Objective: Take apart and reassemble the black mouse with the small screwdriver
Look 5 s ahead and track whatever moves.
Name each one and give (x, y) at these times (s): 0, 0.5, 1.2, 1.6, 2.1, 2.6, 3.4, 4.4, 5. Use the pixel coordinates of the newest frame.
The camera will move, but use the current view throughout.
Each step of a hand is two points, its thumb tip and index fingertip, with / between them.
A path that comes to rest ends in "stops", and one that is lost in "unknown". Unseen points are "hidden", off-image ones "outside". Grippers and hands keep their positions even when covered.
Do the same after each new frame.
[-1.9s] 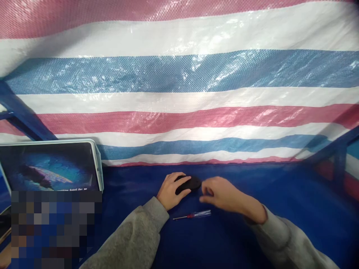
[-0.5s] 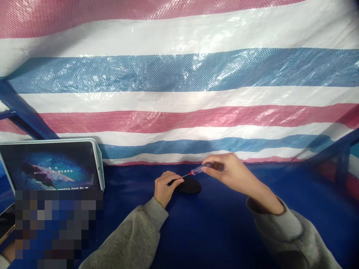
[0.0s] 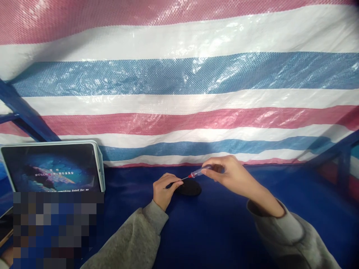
small screwdriver with clear and red handle: (197, 173) (204, 170) (203, 172) (204, 176) stops
left hand: (182, 181)/(182, 182) (188, 188)/(190, 176) (193, 193)/(193, 178) stops
right hand: (203, 170)/(202, 174) (205, 160)/(209, 167) (200, 165)/(206, 172) (201, 167)/(205, 174) (202, 167)/(199, 168) (202, 165)/(201, 169) (201, 167)/(200, 163) (202, 166)/(198, 162) (201, 167)/(197, 163)

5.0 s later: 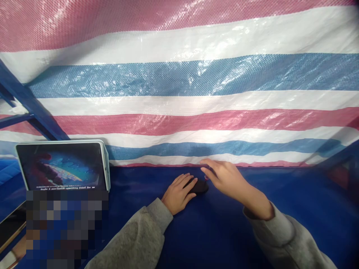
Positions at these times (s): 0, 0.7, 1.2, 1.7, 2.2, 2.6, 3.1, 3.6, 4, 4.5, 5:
small screwdriver with clear and red handle: (207, 177) (207, 176) (208, 177) (208, 177) (207, 177) (207, 178) (207, 177) (208, 177) (209, 175) (203, 205) (192, 215)
left hand: (195, 194)/(198, 180) (195, 195)/(198, 180) (195, 194)/(199, 180) (195, 194)/(198, 180) (195, 194)/(199, 180) (195, 194)/(198, 180) (195, 194)/(198, 180) (195, 194)/(198, 180) (194, 194)/(198, 179) (188, 190)/(194, 176) (192, 186)/(192, 178)
right hand: (205, 168)/(200, 163) (205, 167)/(202, 166) (205, 167)/(202, 167) (206, 168)/(203, 166) (205, 169)/(203, 165) (205, 168)/(202, 166) (206, 168)/(204, 165) (208, 170)/(203, 164) (207, 166)/(207, 167) (208, 201)/(202, 203) (199, 195)/(194, 183)

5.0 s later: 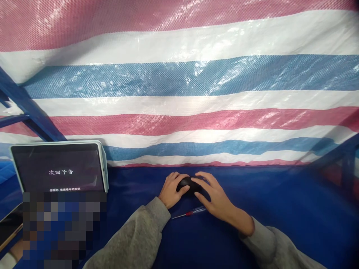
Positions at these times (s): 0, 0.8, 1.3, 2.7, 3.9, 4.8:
left hand: (190, 186)/(190, 177) (184, 185)/(187, 184) (183, 187)/(188, 187) (183, 187)/(187, 189) (190, 194)/(191, 184) (190, 193)/(191, 181)
right hand: (197, 194)/(192, 183) (198, 190)/(194, 181) (198, 190)/(194, 182) (197, 191)/(193, 182) (197, 191)/(193, 182) (205, 211)/(202, 206)

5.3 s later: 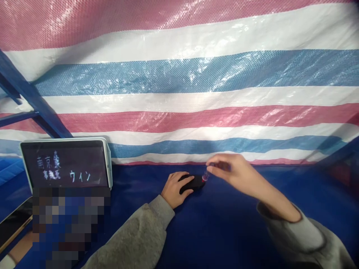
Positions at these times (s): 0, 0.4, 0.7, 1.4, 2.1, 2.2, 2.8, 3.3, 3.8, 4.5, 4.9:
small screwdriver with clear and red handle: (206, 176) (207, 167) (207, 170) (208, 172) (209, 173) (208, 173) (213, 172) (207, 175) stops
right hand: (209, 172)/(208, 176) (208, 159)/(208, 164) (209, 160)/(211, 167) (206, 163)/(204, 166) (211, 165)/(200, 161) (211, 167)/(199, 161) (213, 162)/(205, 162) (207, 169)/(198, 169) (211, 166)/(202, 166) (210, 164)/(204, 167) (211, 165)/(202, 164)

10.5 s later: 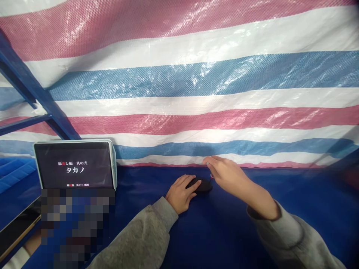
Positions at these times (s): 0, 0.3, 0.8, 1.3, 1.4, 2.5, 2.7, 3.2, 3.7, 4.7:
small screwdriver with clear and red handle: (212, 176) (212, 175) (210, 174) (212, 172) (212, 171) (211, 174) (211, 174) (212, 171) (204, 197) (195, 212)
left hand: (195, 193)/(202, 182) (195, 193)/(202, 182) (195, 192)/(202, 182) (195, 192)/(201, 182) (195, 193)/(201, 182) (195, 192)/(201, 182) (195, 192)/(201, 182) (195, 192)/(201, 181) (190, 191)/(198, 178) (193, 186)/(195, 178)
right hand: (213, 166)/(206, 167) (212, 166)/(206, 167) (210, 168)/(202, 164) (212, 166)/(202, 161) (213, 166)/(202, 160) (211, 166)/(204, 165) (210, 167)/(202, 163) (211, 164)/(202, 160) (211, 190)/(201, 185) (201, 193)/(199, 180)

